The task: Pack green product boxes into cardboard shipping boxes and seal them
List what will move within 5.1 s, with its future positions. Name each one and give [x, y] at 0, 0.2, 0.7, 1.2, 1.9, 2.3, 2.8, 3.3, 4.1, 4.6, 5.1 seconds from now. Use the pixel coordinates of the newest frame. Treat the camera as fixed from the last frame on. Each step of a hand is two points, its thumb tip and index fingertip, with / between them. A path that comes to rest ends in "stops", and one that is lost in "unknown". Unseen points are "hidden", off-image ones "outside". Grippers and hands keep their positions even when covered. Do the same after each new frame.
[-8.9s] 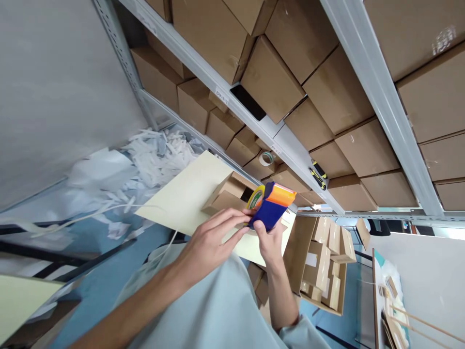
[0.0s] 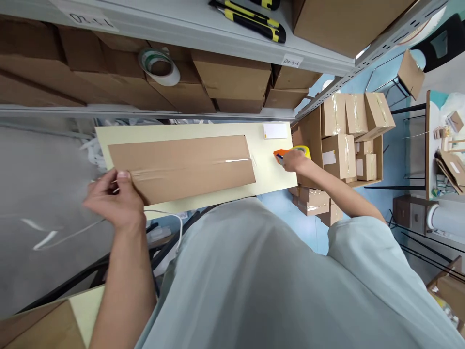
long brown cardboard box: [187, 170] [187, 165] [187, 165] [187, 165] [186, 161] [189, 166] [185, 161] [190, 165] [190, 199] [190, 168] [173, 162]
orange and blue tape dispenser: [292, 156] [285, 158] [190, 36] outside outside stops
left hand: [125, 175]/[115, 169] [131, 172]/[95, 158] [173, 82]/[170, 40] [149, 99]/[128, 53] [143, 166]/[119, 157] unknown
right hand: [279, 173]/[279, 168] [278, 168]/[281, 163] [190, 66]/[192, 49] outside [234, 152]/[249, 135] [242, 146]/[240, 143] [208, 146]/[223, 124] [239, 134]/[258, 130] [248, 184]/[248, 172] [242, 137]/[242, 142] [239, 136]/[238, 132]

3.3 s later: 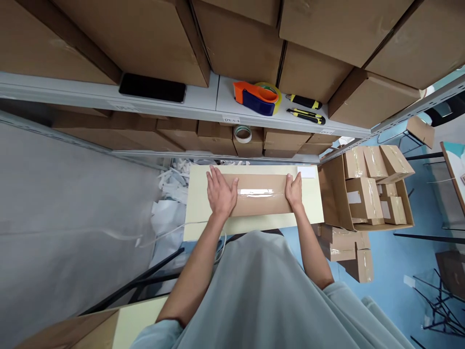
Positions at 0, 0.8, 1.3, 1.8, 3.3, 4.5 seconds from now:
long brown cardboard box: [254, 194] [252, 220] [254, 196] [249, 191] [259, 192] [256, 191]
white shipping label: [307, 172] [307, 172] [307, 172] [307, 172] [307, 172] [318, 169]
left hand: [237, 178]/[216, 167] [207, 214]/[214, 204] [218, 180]/[225, 183] [208, 170]/[216, 165] [302, 194]/[300, 180] [306, 182]/[308, 171]
right hand: [289, 174]/[299, 171] [296, 212]/[292, 203] [292, 176]/[288, 179] [293, 176]/[289, 173] [297, 177]/[293, 172] [324, 171]/[319, 174]

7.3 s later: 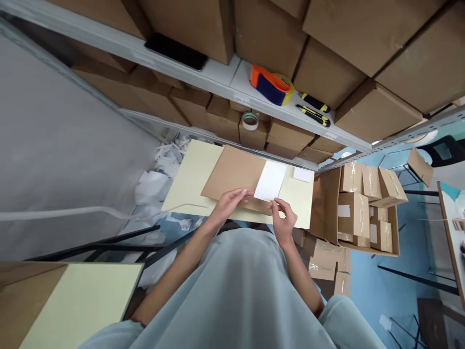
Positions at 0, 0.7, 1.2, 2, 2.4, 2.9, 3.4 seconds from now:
white shipping label: [270, 181] [218, 182] [208, 211] [197, 190] [201, 191] [198, 193] [196, 193]
left hand: [247, 189]/[252, 191] [184, 199]/[191, 203] [173, 198]/[186, 200] [119, 191]/[127, 196] [121, 193]/[132, 197] [118, 199]/[130, 204] [121, 205]/[131, 210]
right hand: [273, 202]/[273, 200] [201, 208]/[213, 208] [203, 215]/[215, 215] [187, 199]/[203, 195] [194, 200]/[207, 196] [189, 202]/[204, 198] [189, 202]/[208, 194]

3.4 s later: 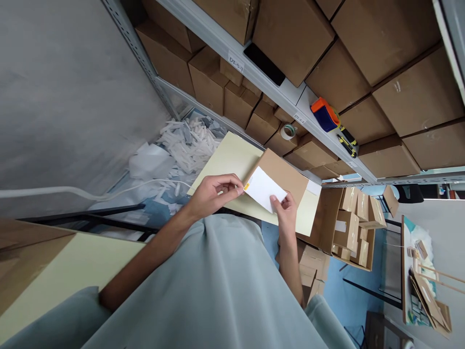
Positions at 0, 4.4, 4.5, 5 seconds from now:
white shipping label: [265, 189] [270, 199] [273, 194] [276, 203]
left hand: [246, 190]/[241, 195] [265, 192]/[260, 193] [266, 193]/[260, 194] [273, 204]/[265, 202]
right hand: [271, 196]/[274, 192] [286, 198]/[280, 200] [288, 199]/[281, 201] [287, 204]/[282, 205]

